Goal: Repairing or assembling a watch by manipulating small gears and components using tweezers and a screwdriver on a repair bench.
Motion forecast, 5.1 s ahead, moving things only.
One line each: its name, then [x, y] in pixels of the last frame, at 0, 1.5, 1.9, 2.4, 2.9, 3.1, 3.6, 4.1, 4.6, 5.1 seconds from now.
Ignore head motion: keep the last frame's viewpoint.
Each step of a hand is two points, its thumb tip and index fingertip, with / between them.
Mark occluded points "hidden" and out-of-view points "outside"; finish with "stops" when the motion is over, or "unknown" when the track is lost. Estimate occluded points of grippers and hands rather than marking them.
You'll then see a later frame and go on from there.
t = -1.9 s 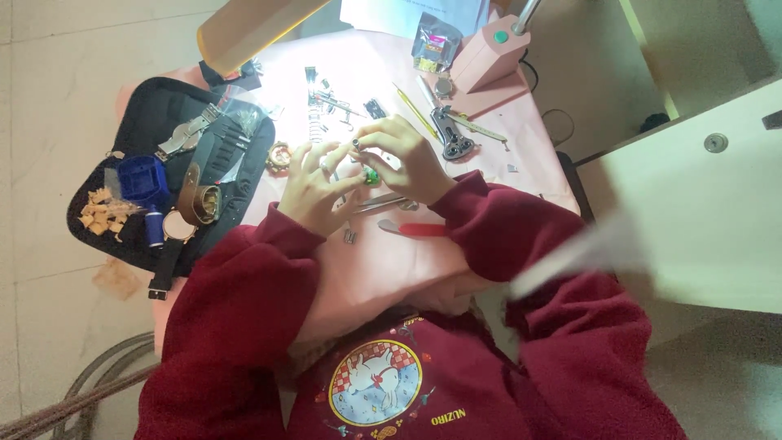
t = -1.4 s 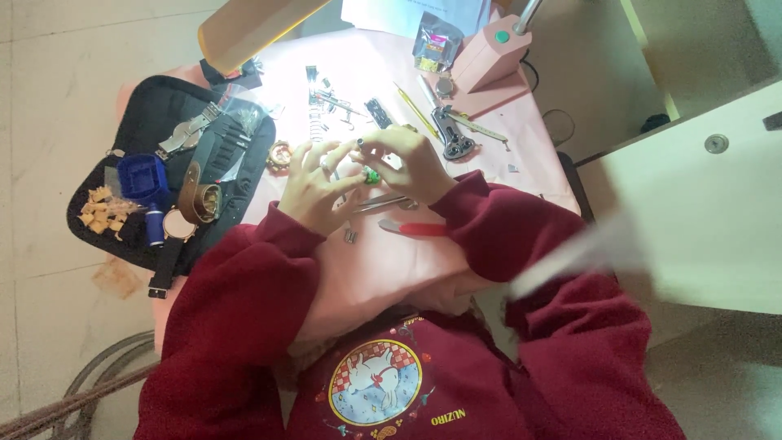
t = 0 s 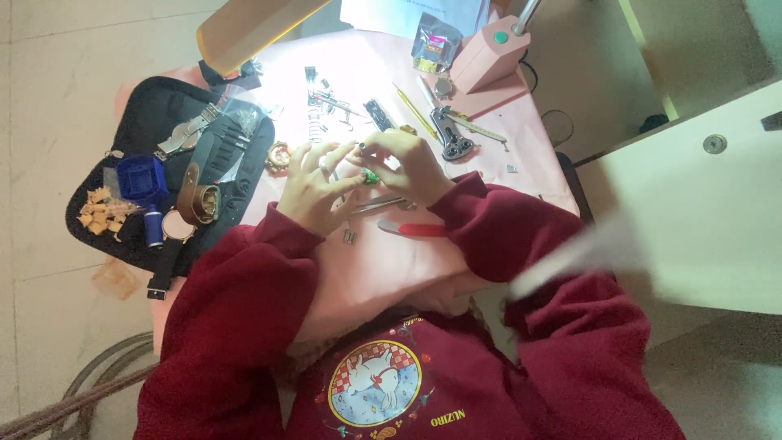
right hand: [355, 159]/[362, 157] [359, 157]/[365, 159] [357, 159]/[365, 159] [356, 157]/[360, 155] [354, 155]/[353, 148] [353, 154]/[348, 146] [356, 157]/[355, 151] stops

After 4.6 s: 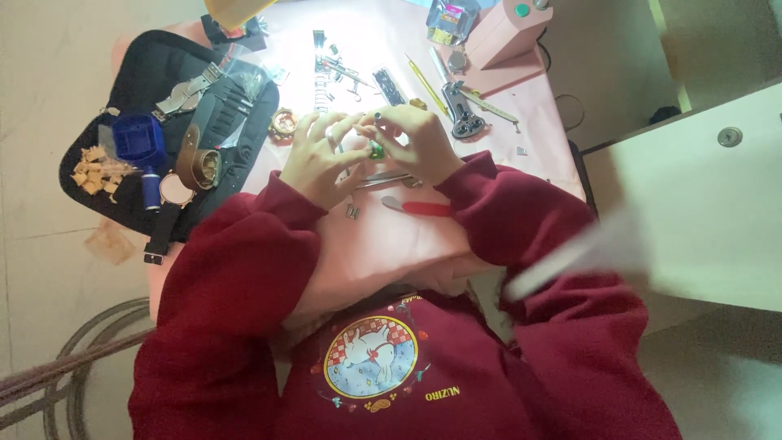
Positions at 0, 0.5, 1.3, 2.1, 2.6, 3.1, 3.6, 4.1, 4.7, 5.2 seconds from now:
small silver precision screwdriver: [378, 125] [381, 124] [372, 208] [385, 234] stops
metal tweezers: [385, 175] [385, 175] [385, 175] [385, 175] [385, 175] [383, 168] [380, 110] [379, 115] [378, 121] [377, 122]
left hand: [361, 163]/[366, 153] [360, 164]/[370, 152] [358, 162]/[370, 154] [358, 164]/[372, 154] [359, 160]/[370, 149] [343, 134]/[350, 117] [344, 136]/[347, 119] [351, 141]/[350, 121] [358, 148]/[357, 126] [359, 149]/[357, 125]
right hand: [363, 130]/[364, 124] [363, 126]/[362, 121] [370, 224]/[365, 211] [374, 206]/[366, 194] [383, 172]/[388, 162] [381, 169]/[384, 159] [384, 117]/[376, 97] [384, 119]/[386, 113] stops

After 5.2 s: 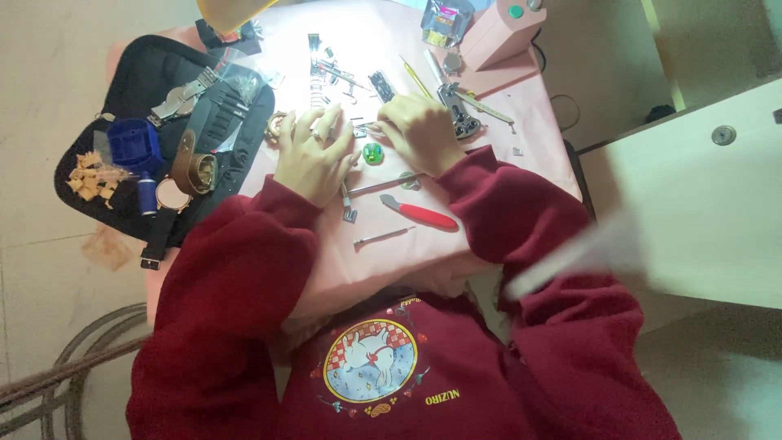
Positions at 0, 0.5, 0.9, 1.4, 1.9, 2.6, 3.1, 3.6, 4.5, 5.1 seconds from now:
metal tweezers: [373, 125] [373, 124] [372, 124] [372, 123] [373, 119] [371, 120] [371, 121] [371, 122] [395, 127] [396, 135]
left hand: [356, 151]/[354, 128] [354, 154]/[353, 127] [355, 155]/[353, 128] [356, 157]/[353, 128] [358, 156]/[351, 124] [358, 161]/[353, 127] [360, 157]/[350, 119] [360, 157]/[353, 118] [360, 162]/[368, 147] [363, 167]/[369, 153]
right hand: [380, 123]/[381, 121] [380, 123]/[381, 121] [378, 121]/[383, 119] [379, 118]/[383, 117] [384, 118]/[388, 117] [381, 121]/[387, 120] [382, 120]/[384, 118] [380, 121]/[384, 119] [401, 126]/[404, 123] [404, 134]/[402, 131]

